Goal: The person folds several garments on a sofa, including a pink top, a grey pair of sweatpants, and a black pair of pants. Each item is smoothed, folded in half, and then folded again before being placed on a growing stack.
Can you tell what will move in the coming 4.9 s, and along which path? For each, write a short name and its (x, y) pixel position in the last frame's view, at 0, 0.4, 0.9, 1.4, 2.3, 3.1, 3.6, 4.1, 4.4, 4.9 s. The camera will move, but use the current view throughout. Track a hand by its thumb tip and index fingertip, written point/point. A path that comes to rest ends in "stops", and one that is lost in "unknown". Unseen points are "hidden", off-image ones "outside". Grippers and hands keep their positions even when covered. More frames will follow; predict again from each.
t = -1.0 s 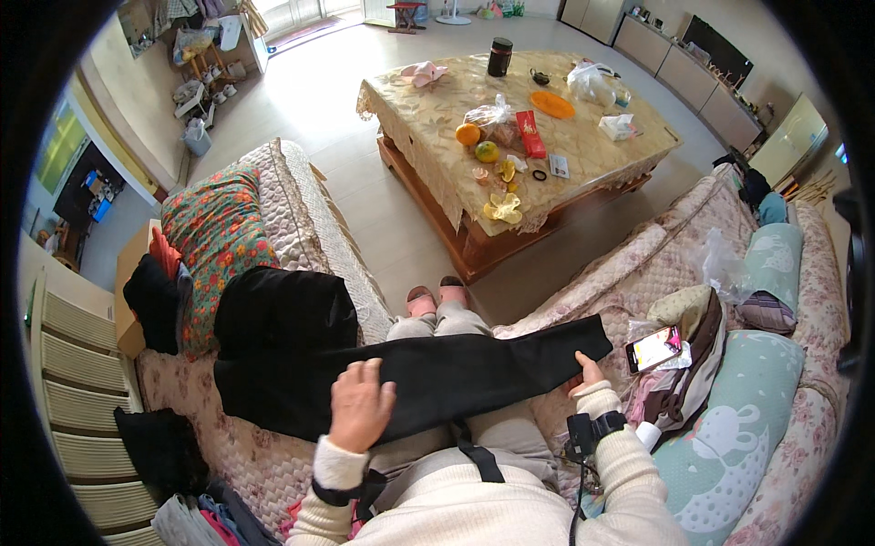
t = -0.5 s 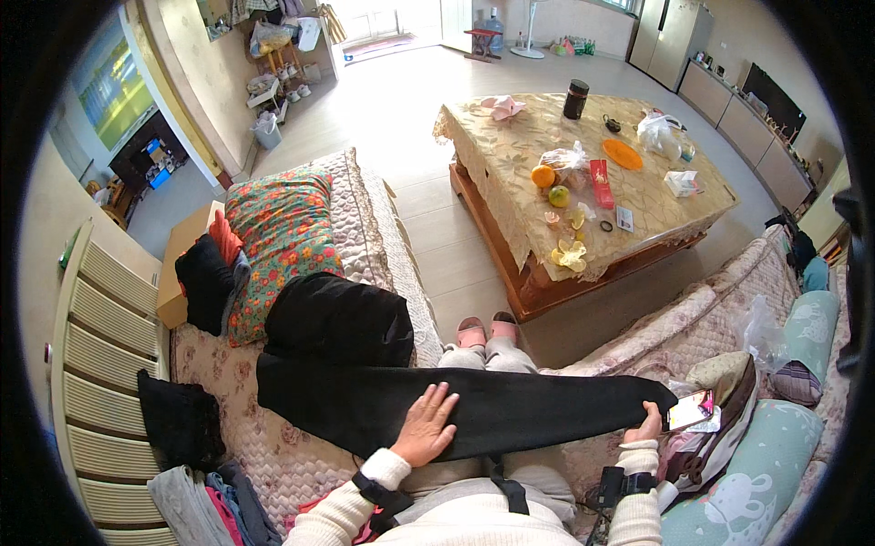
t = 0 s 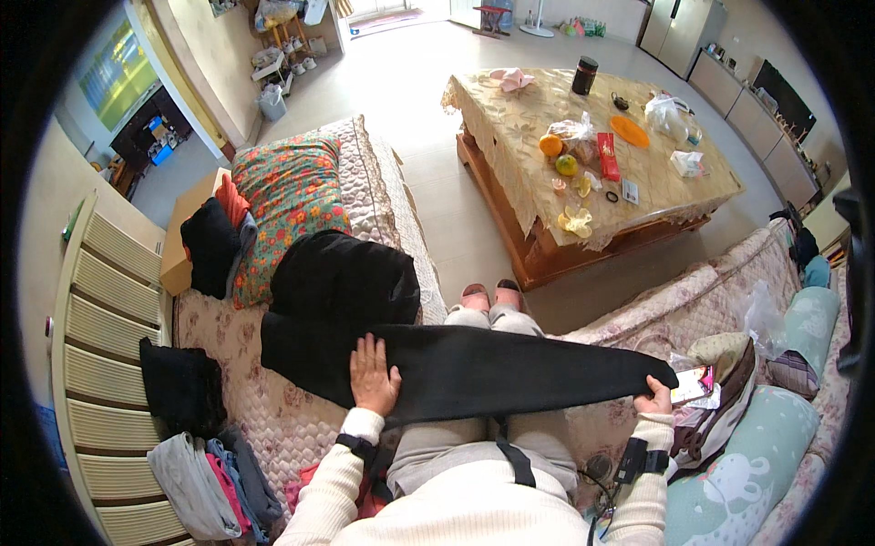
black pants: (451, 371) (461, 370) (458, 373) (459, 372) (484, 371) (466, 362) (468, 375) (477, 376) (485, 376) (495, 370)
left hand: (391, 368)/(378, 340) (418, 379)/(416, 353) (424, 357)/(438, 343) (443, 346)/(457, 344) (508, 356)/(524, 358) (519, 355)/(525, 359) (442, 336)/(483, 341) (433, 336)/(471, 342) (442, 336)/(479, 344) (487, 338)/(517, 349)
right hand: (650, 375)/(647, 369) (659, 364)/(658, 356) (546, 355)/(556, 326) (563, 368)/(568, 360) (549, 379)/(555, 360) (550, 367)/(554, 355) (498, 387)/(498, 366) (570, 365)/(565, 375) (581, 368)/(575, 365) (605, 376)/(613, 366)

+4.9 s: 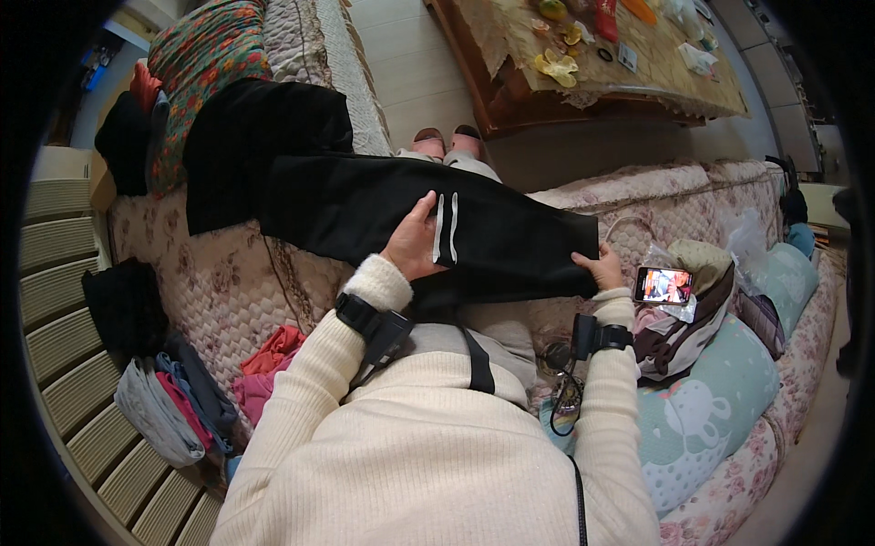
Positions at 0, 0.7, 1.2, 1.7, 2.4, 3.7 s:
black pants: (444, 229) (447, 227) (426, 226) (368, 212) (447, 221) (449, 218)
left hand: (433, 190)/(472, 206) (443, 224)/(442, 207) (409, 176)/(455, 183) (336, 221)/(356, 202) (344, 196)/(393, 191) (354, 193)/(340, 163)
right hand: (575, 251)/(584, 241) (599, 271)/(591, 255) (597, 222)/(571, 186) (410, 194)/(436, 148) (520, 255)/(523, 232) (509, 214)/(523, 192)

